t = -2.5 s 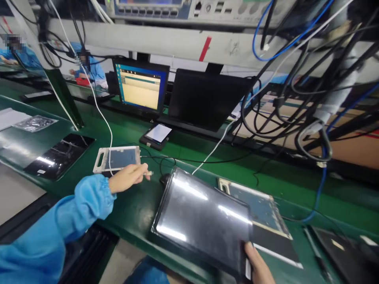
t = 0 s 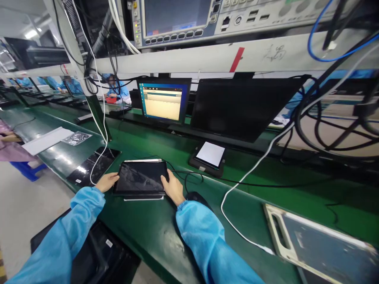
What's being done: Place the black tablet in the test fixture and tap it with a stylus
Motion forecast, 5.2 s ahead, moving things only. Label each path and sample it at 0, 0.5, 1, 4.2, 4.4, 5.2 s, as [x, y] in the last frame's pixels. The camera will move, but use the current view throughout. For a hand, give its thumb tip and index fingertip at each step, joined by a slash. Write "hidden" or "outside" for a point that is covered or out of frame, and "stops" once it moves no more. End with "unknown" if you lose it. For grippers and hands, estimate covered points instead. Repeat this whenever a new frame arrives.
black tablet with white sticker: [141, 177] [141, 178] [154, 179] [148, 176] stops
small black tablet with logo: [210, 154] [210, 154] [210, 154] outside outside outside
dark grey pad: [203, 166] [203, 166] [203, 166] hidden [190, 242] [183, 250]
left hand: [121, 174]/[121, 175] [123, 173]/[120, 176] [170, 157]/[167, 156] unknown
right hand: [163, 176]/[167, 169] [163, 176]/[167, 169] [178, 182]/[175, 174] outside outside outside

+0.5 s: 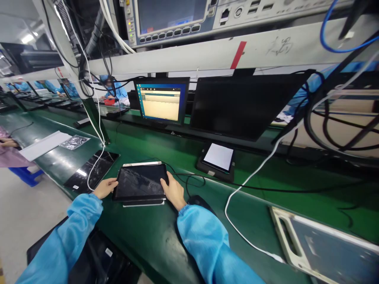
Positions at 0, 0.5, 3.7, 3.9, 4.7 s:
black tablet with white sticker: [141, 182] [154, 184] [148, 182] stops
small black tablet with logo: [219, 156] [219, 156] outside outside outside
dark grey pad: [212, 170] [212, 170] hidden [195, 249] [188, 259]
left hand: [122, 178]/[120, 181] [170, 160]/[168, 158] unknown
right hand: [164, 180]/[168, 172] [180, 188]/[176, 179] unknown

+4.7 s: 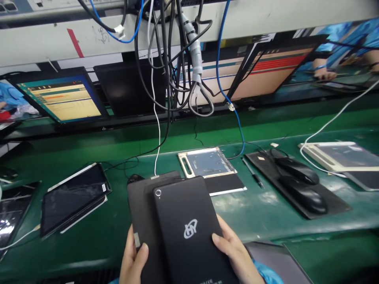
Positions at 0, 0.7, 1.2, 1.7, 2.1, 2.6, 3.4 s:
small black tablet with logo: [191, 233] [185, 232] [181, 231] [181, 233] [180, 234] [179, 233] [151, 230]
dark grey pad: [145, 229] [142, 229] [139, 230] [138, 232] [137, 232] [137, 233] [121, 222]
left hand: [142, 236]/[135, 221] [138, 238]/[132, 224] [136, 240]/[132, 225] [135, 241]/[128, 228] [135, 243]/[127, 229] [134, 245]/[129, 232] [124, 232]/[124, 222]
right hand: [212, 230]/[199, 209] [204, 229]/[194, 209] [199, 227]/[189, 208] [198, 229]/[189, 211] [198, 230]/[189, 212] [196, 228]/[187, 209] [163, 210]/[156, 196]

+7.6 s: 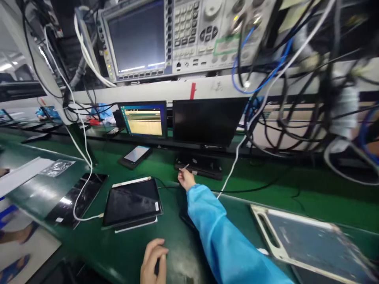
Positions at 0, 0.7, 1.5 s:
thin stylus: [184, 168] [175, 201] [174, 201]
left hand: [161, 257]/[167, 258] [129, 233]/[125, 218] [132, 233]/[127, 218]
right hand: [179, 161]/[176, 164] [160, 202]/[161, 203] [159, 203]/[159, 205]

